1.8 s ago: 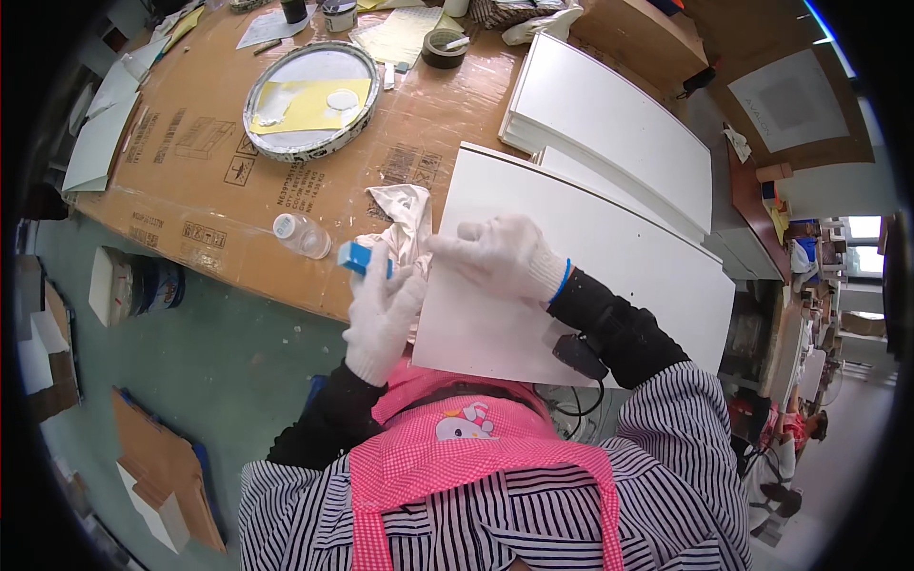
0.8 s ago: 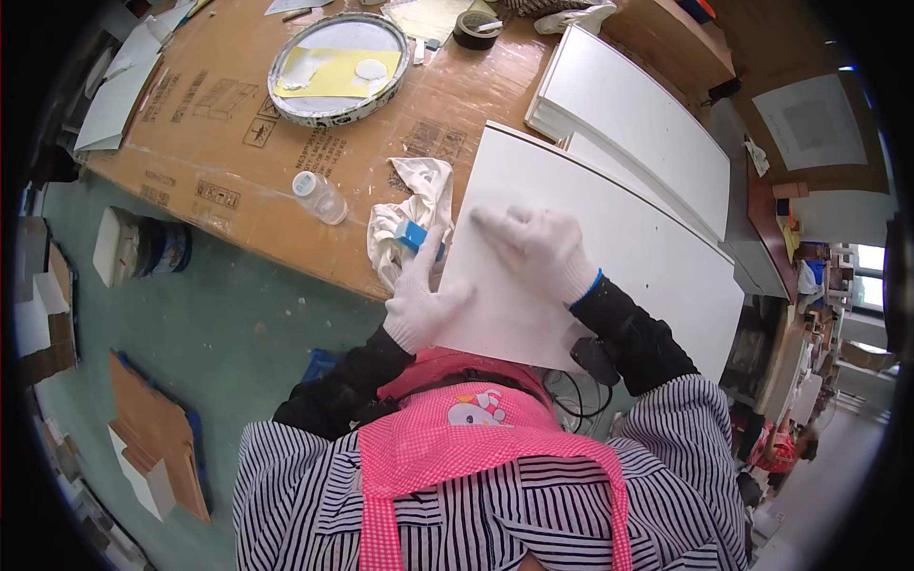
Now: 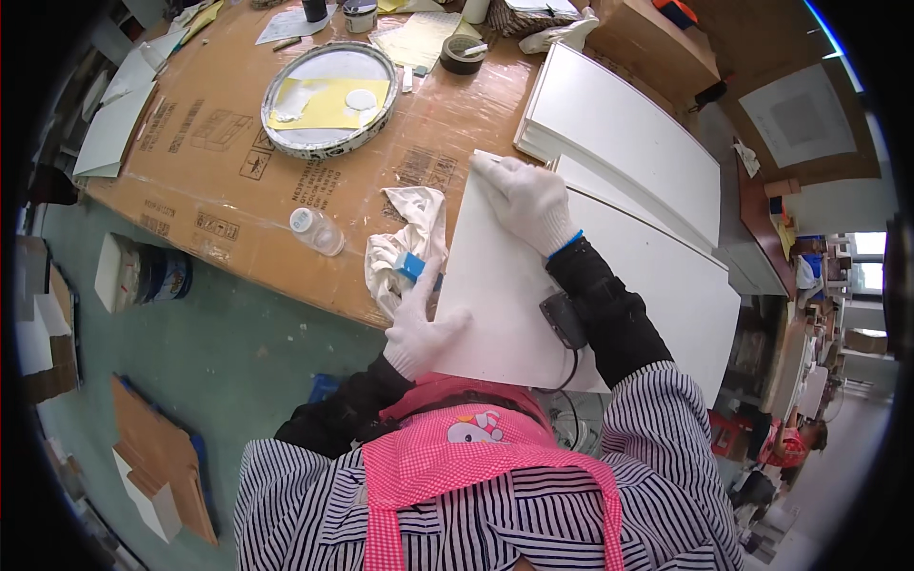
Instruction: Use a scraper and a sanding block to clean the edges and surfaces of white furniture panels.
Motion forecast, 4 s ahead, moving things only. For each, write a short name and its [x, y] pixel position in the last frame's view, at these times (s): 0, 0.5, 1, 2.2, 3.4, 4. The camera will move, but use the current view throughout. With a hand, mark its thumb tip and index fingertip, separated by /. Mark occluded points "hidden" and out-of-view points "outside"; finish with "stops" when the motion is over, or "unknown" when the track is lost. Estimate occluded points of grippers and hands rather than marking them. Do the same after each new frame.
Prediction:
white furniture panel with drilled holes: [607, 278] [615, 297] [612, 301] [591, 298] [605, 291] [590, 280]
left hand: [466, 316]/[435, 255] [458, 306]/[434, 255] [456, 309]/[445, 256] [435, 304]/[437, 284] [420, 287]/[425, 286] [436, 291]/[444, 290]
right hand: [493, 179]/[479, 156] [460, 236]/[449, 215] [686, 311]/[699, 296] [702, 357]/[708, 353] [717, 347]/[714, 349] [630, 360]/[636, 337]

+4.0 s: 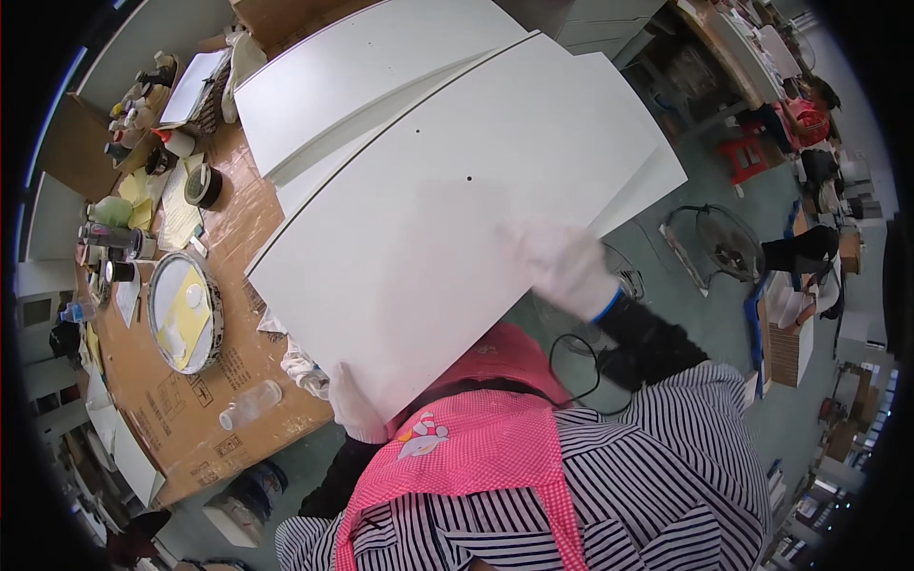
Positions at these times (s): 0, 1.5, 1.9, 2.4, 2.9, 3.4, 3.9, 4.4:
white furniture panel with drilled holes: [446, 207] [443, 217] [440, 215] [432, 226] [428, 231] [431, 231] [427, 231] [409, 242]
left hand: [334, 366]/[347, 352] [328, 354]/[332, 336] [330, 353]/[333, 334] [331, 352]/[342, 334] [339, 347]/[346, 327] [339, 347]/[348, 328] [337, 348]/[347, 328] [308, 365]/[320, 329]
right hand: [522, 253]/[503, 229] [530, 255]/[520, 236] [431, 349]/[413, 337] [398, 382]/[366, 379] [427, 296]/[403, 278] [427, 317]/[400, 304] [422, 332]/[393, 321] [370, 355]/[344, 345]

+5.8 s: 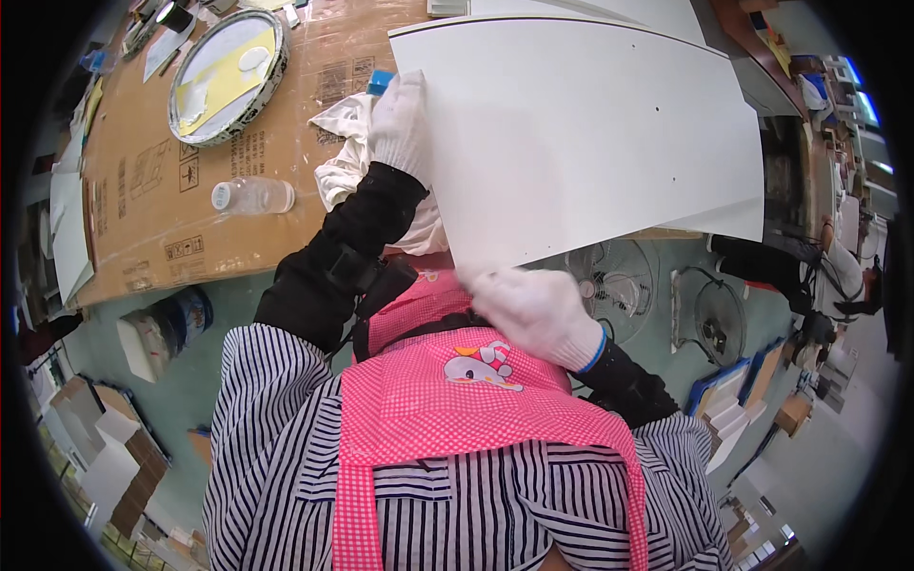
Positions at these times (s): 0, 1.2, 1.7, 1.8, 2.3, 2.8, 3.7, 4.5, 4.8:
white furniture panel with drilled holes: [600, 128] [630, 110] [638, 105] [636, 103] [638, 111] [606, 98] [606, 98] [583, 91] [591, 93]
blue sanding block: [381, 83] [314, 172] [343, 176] [331, 169] [333, 145] [308, 202] [405, 175] [424, 156] [414, 68]
black-handled metal scraper: hidden [437, 77] [679, 93] [551, 144] [770, 206] [423, 69] [332, 35] stops
left hand: [444, 111]/[435, 78] [342, 177]/[322, 150] [390, 178]/[362, 148] [378, 166]/[355, 142] [388, 141]/[367, 119] [340, 211]/[330, 183] [426, 243]/[446, 220] [476, 252]/[480, 258] [478, 246]/[486, 258]
right hand: [502, 292]/[490, 269] [468, 20]/[440, 28] [714, 80]/[714, 74] [647, 113]/[626, 87] [789, 205]/[781, 199] [425, 69]/[426, 59] [441, 158]/[407, 150] [436, 162]/[417, 135] [426, 103]/[414, 76]

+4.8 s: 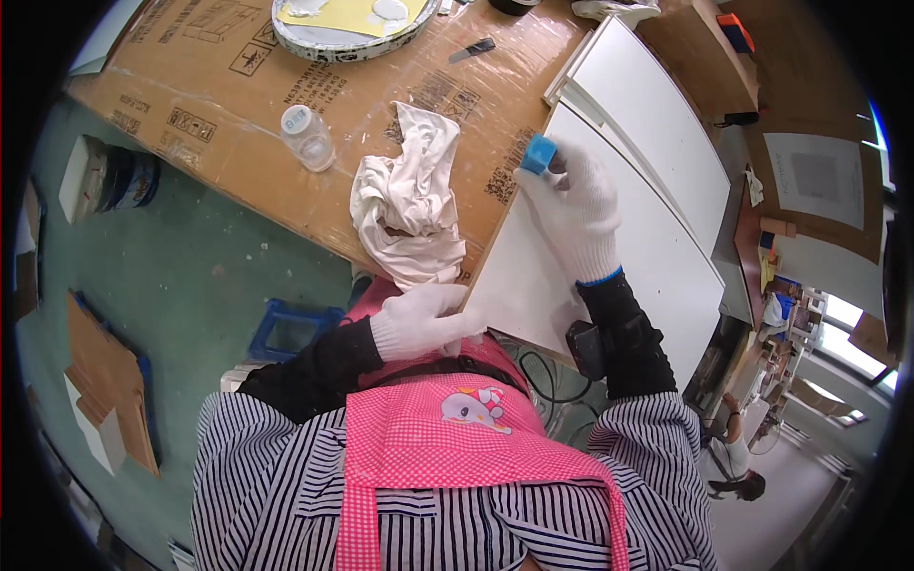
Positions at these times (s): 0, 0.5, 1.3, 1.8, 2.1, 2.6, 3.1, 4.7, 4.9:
white furniture panel with drilled holes: [621, 250] [617, 240] [609, 244] [610, 236] [610, 238] [599, 219] stops
blue sanding block: [538, 156] [513, 217] [459, 294] [541, 200] [529, 187] [463, 2] [419, 7] [586, 107] [602, 177]
left hand: [483, 323]/[476, 333] [487, 309]/[490, 299] [480, 306]/[486, 295] [489, 299]/[486, 312] [490, 294]/[486, 312] [436, 220]/[431, 189] [425, 219]/[424, 173] [412, 206]/[417, 170] [408, 206]/[413, 171]
right hand: [523, 187]/[535, 162] [492, 260]/[505, 225] [473, 295]/[471, 264] [532, 213]/[545, 181] [524, 200]/[530, 172] [443, 17]/[465, 7] [404, 12]/[430, 6] [589, 89]/[576, 103] [586, 184]/[595, 158]

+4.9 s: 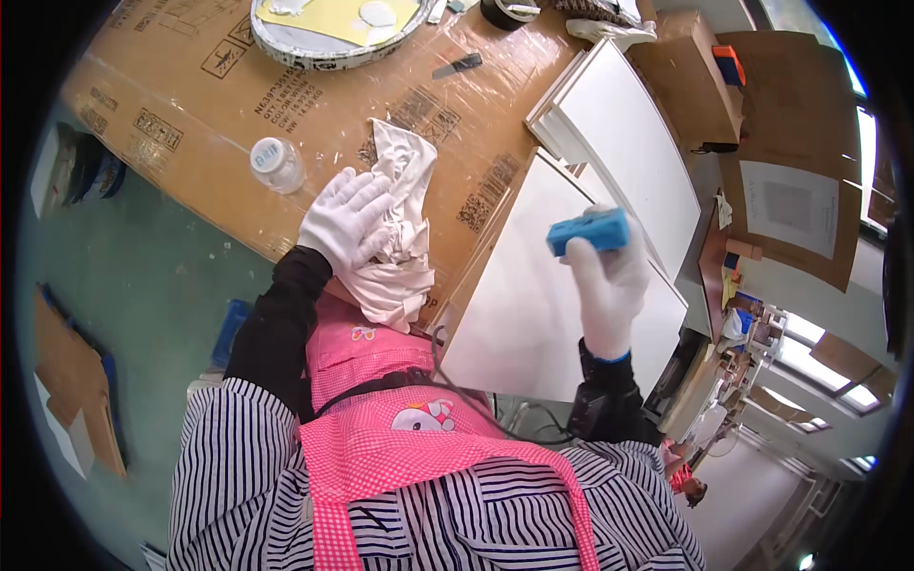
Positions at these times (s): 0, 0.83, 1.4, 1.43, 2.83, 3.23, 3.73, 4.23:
blue sanding block: [588, 233] [511, 311] [513, 310] [512, 309] [519, 306] [564, 260] [503, 305] [496, 324]
right hand: [571, 240]/[584, 211] [491, 316]/[504, 292] [494, 312]/[506, 293] [495, 311]/[506, 292] [505, 306]/[522, 278] [568, 272]/[581, 232] [499, 317]/[519, 259] [495, 339]/[509, 282]

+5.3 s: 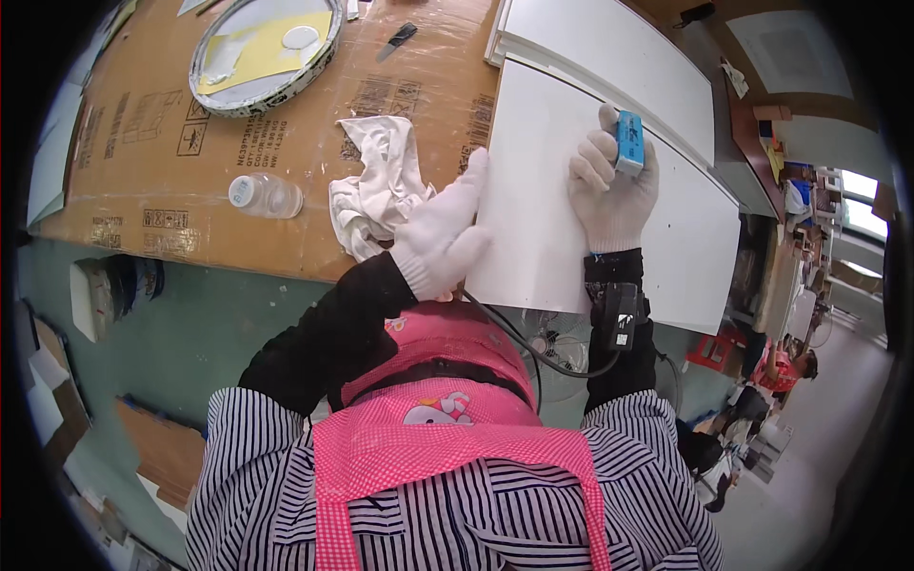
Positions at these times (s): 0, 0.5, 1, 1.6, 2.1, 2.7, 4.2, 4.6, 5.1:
white furniture panel with drilled holes: [643, 207] [643, 207] [643, 207] [629, 213] [630, 207] [632, 215] [627, 209] [633, 209] [625, 213]
blue sanding block: [628, 143] [536, 264] [486, 341] [468, 274] [446, 299] [480, 234] [470, 319] [470, 332] [485, 285]
left hand: [474, 230]/[474, 166] [428, 302]/[465, 274] [420, 256]/[466, 250] [433, 217]/[480, 248] [434, 208]/[481, 247] [444, 221]/[483, 251] [436, 211]/[488, 249] [437, 208]/[490, 248] [444, 228]/[489, 264]
right hand: [652, 140]/[607, 109] [563, 242]/[518, 236] [513, 320]/[483, 297] [470, 299]/[471, 256] [466, 298]/[458, 265] [477, 269]/[480, 235] [475, 317]/[475, 270] [481, 320]/[490, 283] [493, 296]/[493, 253]

